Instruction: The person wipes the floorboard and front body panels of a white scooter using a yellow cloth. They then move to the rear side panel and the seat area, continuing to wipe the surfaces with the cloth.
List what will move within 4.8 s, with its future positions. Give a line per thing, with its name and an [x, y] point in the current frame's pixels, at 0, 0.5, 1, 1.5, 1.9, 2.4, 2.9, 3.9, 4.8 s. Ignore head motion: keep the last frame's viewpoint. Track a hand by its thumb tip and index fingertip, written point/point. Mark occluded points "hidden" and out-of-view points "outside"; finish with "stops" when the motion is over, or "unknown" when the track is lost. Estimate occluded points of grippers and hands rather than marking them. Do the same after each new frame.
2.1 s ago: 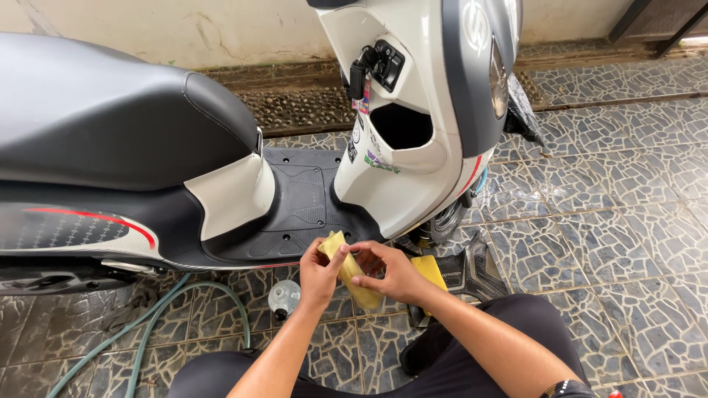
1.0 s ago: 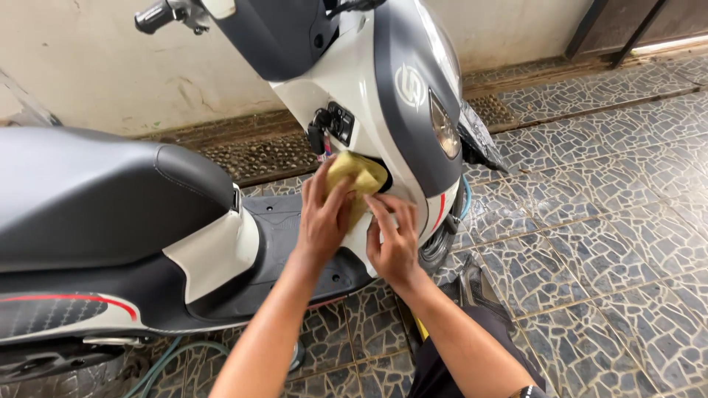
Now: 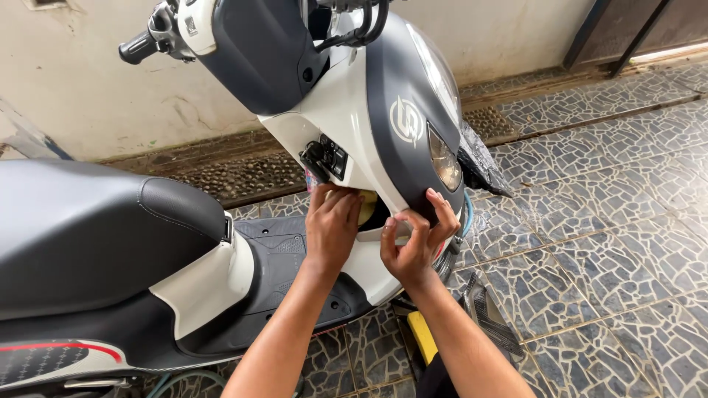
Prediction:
pale yellow wiping cloth: [365, 205] [324, 217] [370, 215] [380, 217] [399, 262] [433, 233] [418, 212] [342, 125] [420, 241]
left hand: [362, 194]/[361, 195] [370, 206]/[371, 216] [365, 218]/[356, 216] [387, 214]/[388, 210] [398, 262]/[390, 237] [376, 255]/[399, 233] [367, 286]/[377, 267] [344, 296]/[343, 273] [348, 305]/[343, 280]
right hand: [391, 218]/[400, 218] [391, 215]/[404, 221] [389, 218]/[399, 221] [388, 219]/[402, 223] [437, 265]/[437, 226] [424, 243]/[435, 216] [406, 230]/[404, 212] [340, 136]/[320, 113] [404, 250]/[411, 238]

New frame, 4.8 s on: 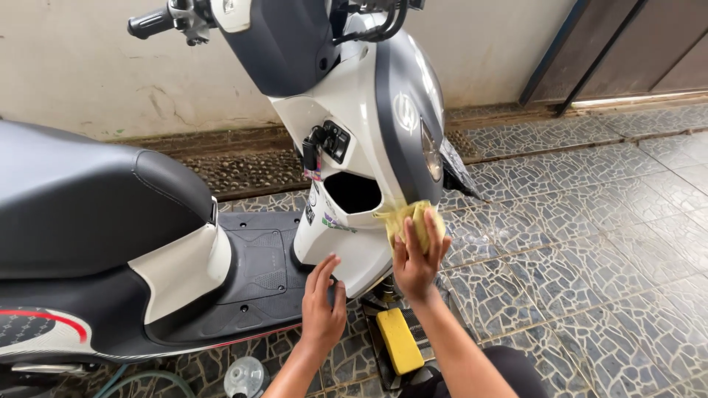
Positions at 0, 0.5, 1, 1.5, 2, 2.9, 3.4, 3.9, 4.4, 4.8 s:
pale yellow wiping cloth: [413, 224] [412, 198] [419, 161] [419, 221] [413, 172] [434, 194] [433, 170] [425, 236] [430, 195] [433, 237]
left hand: [341, 285]/[338, 260] [342, 280]/[340, 256] [347, 286]/[347, 264] [360, 282]/[363, 256] [388, 232]/[384, 202] [397, 227]/[378, 202] [391, 227]/[378, 202] [390, 228]/[385, 199] [385, 229]/[389, 202] [385, 234]/[392, 204]
right hand: [397, 233]/[406, 220] [403, 204]/[420, 184] [409, 169]/[419, 149] [404, 228]/[428, 211] [385, 195]/[412, 160] [432, 205]/[434, 193] [426, 190]/[427, 181] [416, 243]/[421, 234] [418, 210]/[432, 189] [427, 245]/[436, 231]

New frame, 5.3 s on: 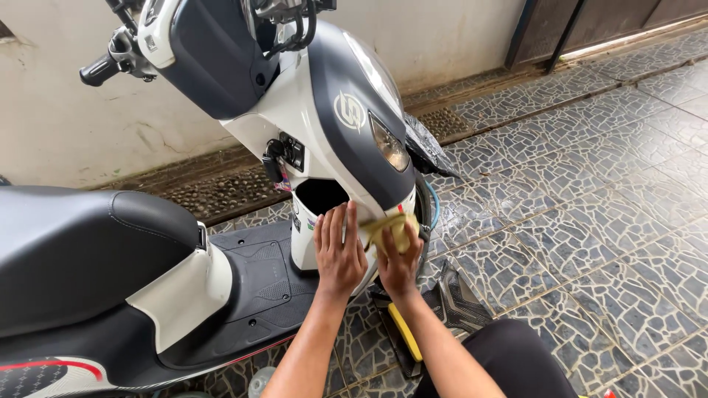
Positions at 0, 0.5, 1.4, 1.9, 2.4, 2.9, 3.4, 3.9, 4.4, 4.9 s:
pale yellow wiping cloth: [391, 230] [393, 185] [392, 151] [405, 163] [402, 182] [417, 193] [417, 193] [406, 227] [400, 230] [409, 188]
left hand: [354, 231]/[354, 202] [360, 234]/[352, 203] [330, 260]/[324, 226] [328, 253]/[322, 221] [347, 224]/[347, 190] [365, 205]/[361, 198] [362, 199]/[362, 200] [357, 197]/[357, 200] [355, 200]/[354, 201] [346, 200]/[349, 201]
right hand: [375, 243]/[382, 228] [380, 202]/[384, 181] [370, 174]/[383, 144] [384, 184]/[394, 159] [381, 202]/[395, 182] [403, 200]/[413, 188] [398, 209]/[411, 194] [391, 237]/[400, 221] [386, 239]/[397, 221] [386, 192]/[400, 169]

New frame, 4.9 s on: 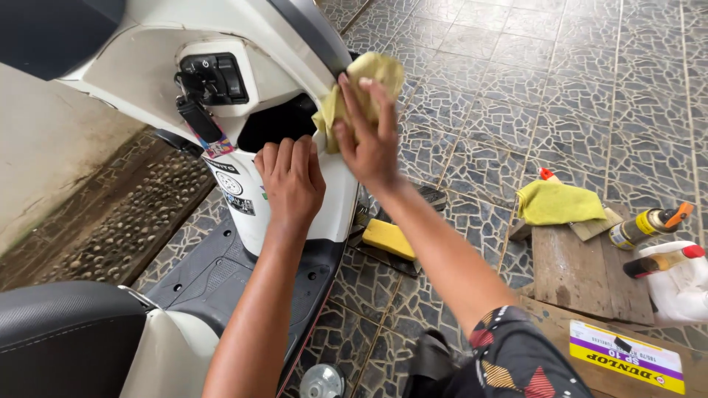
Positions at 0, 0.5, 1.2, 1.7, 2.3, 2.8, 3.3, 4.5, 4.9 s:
pale yellow wiping cloth: [360, 97] [345, 208] [339, 173] [322, 225] [312, 252] [329, 198] [337, 177] [294, 295] [266, 280]
left hand: [313, 142]/[313, 142] [313, 147]/[316, 144] [314, 146]/[313, 137] [307, 144]/[305, 134] [309, 150]/[300, 118] [297, 155]/[290, 121] [299, 159]/[293, 120] [288, 315]/[262, 294] [288, 311]/[261, 292]
right hand: [336, 117]/[339, 82] [342, 218]/[337, 202] [334, 187]/[327, 179] [321, 233]/[314, 227] [313, 270]/[307, 258] [325, 213]/[315, 199] [326, 193]/[317, 178] [282, 300]/[291, 293] [274, 287]/[270, 279]

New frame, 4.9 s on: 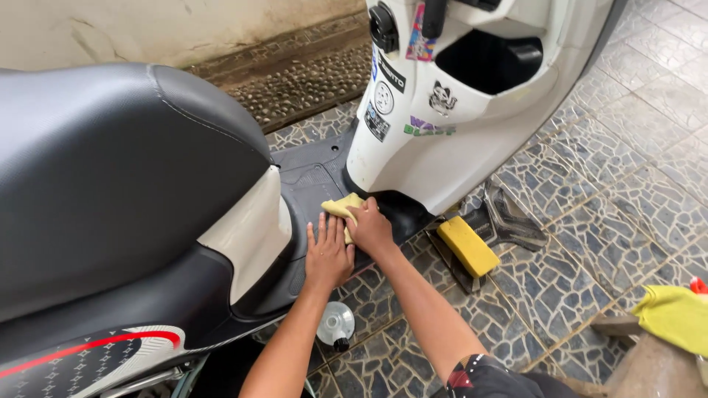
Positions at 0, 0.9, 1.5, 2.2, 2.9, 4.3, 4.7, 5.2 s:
pale yellow wiping cloth: [345, 211] [316, 256] [327, 216] [303, 218] [296, 255] [274, 183] [210, 196] [173, 263]
left hand: [353, 248]/[340, 217] [347, 245]/[347, 219] [326, 287]/[317, 256] [290, 290]/[278, 260] [290, 290]/[280, 262] [299, 303]/[290, 274] [210, 346]/[212, 327] [104, 354]/[99, 300]
right hand: [348, 221]/[348, 213] [322, 273]/[316, 263] [321, 232]/[323, 221] [309, 230]/[312, 227] [293, 270]/[293, 255] [256, 209]/[267, 177] [206, 226]/[200, 192] [172, 284]/[177, 260]

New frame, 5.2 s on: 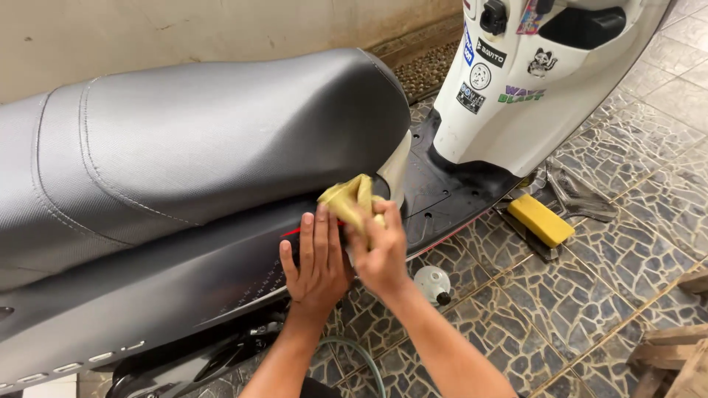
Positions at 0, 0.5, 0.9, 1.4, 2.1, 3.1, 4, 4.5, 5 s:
pale yellow wiping cloth: [351, 202] [337, 202] [352, 212] [398, 192] [376, 202] [379, 238] [338, 263] [374, 258] [375, 257]
left hand: [340, 248]/[333, 210] [307, 245]/[298, 214] [313, 251]/[300, 213] [309, 248]/[302, 209] [311, 251]/[300, 212] [308, 248]/[308, 211] [312, 249]/[310, 210] [316, 250]/[327, 213] [358, 254]/[379, 229]
right hand: [350, 219]/[354, 200] [339, 220]/[343, 203] [346, 231]/[346, 214] [388, 205]/[394, 189] [365, 215]/[370, 202] [371, 242]/[375, 222] [333, 275]/[339, 251] [370, 266]/[377, 245] [369, 262]/[377, 240]

